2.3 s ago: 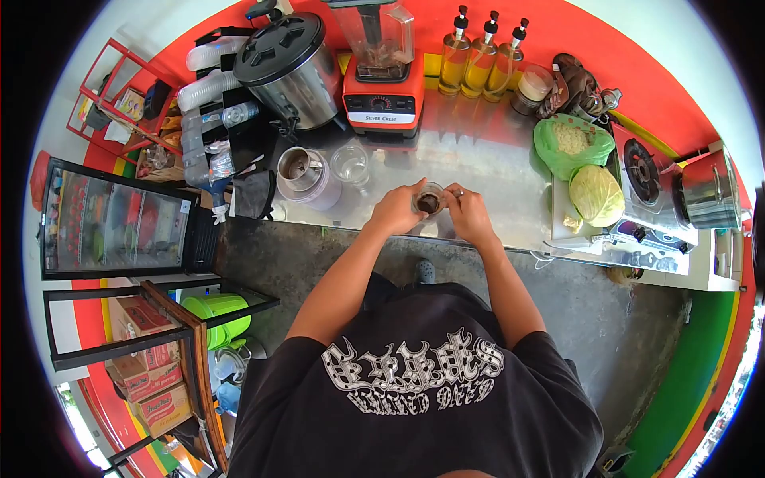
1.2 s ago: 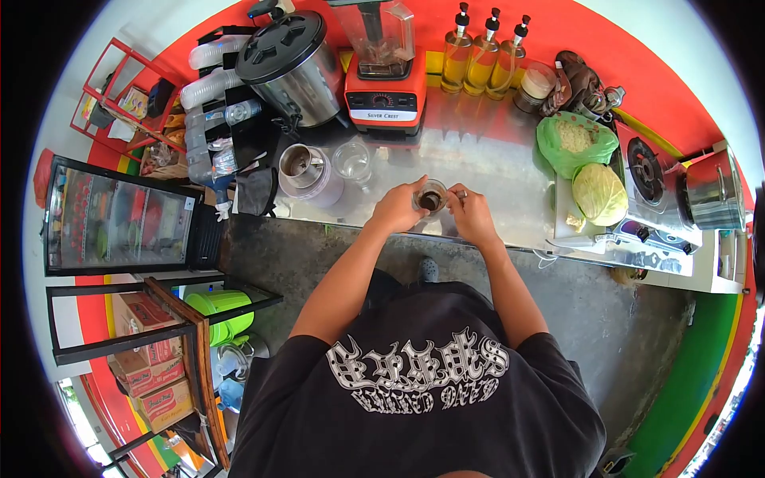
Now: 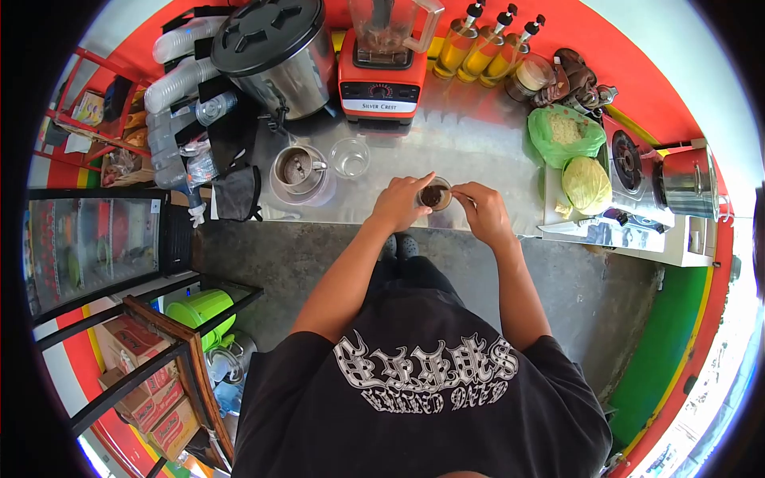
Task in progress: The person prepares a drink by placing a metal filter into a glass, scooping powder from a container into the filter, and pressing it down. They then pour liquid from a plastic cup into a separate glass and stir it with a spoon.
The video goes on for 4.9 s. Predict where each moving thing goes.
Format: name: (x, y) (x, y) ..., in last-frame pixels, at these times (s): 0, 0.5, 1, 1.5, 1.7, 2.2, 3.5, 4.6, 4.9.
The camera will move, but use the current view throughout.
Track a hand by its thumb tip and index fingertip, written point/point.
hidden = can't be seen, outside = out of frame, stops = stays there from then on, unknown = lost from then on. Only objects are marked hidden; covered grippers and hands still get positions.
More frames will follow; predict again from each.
metal spoon: (447, 190) (452, 200) (444, 204) (442, 205) (446, 202) (444, 204) (446, 200) (443, 204) (443, 206)
right hand: (455, 196)/(452, 188) (464, 194)/(458, 195) (450, 206)/(448, 199) stops

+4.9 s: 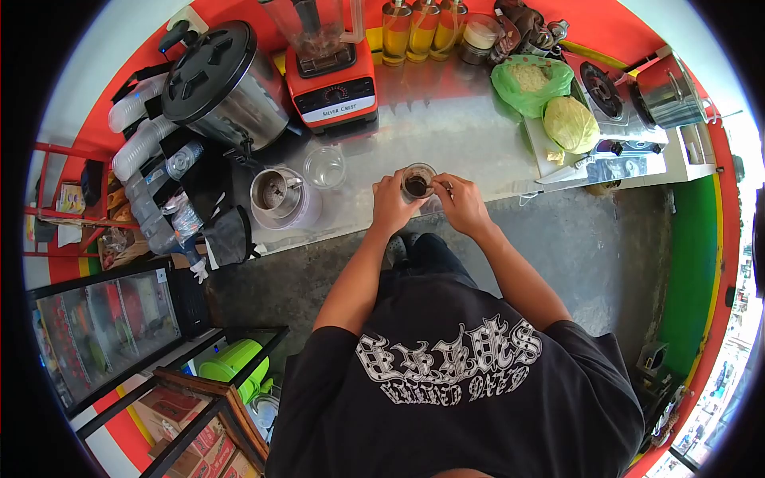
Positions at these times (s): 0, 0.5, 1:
metal spoon: (430, 186) (426, 193) (429, 170)
right hand: (437, 182)/(435, 179) (432, 197)/(428, 190) (429, 161)/(429, 163)

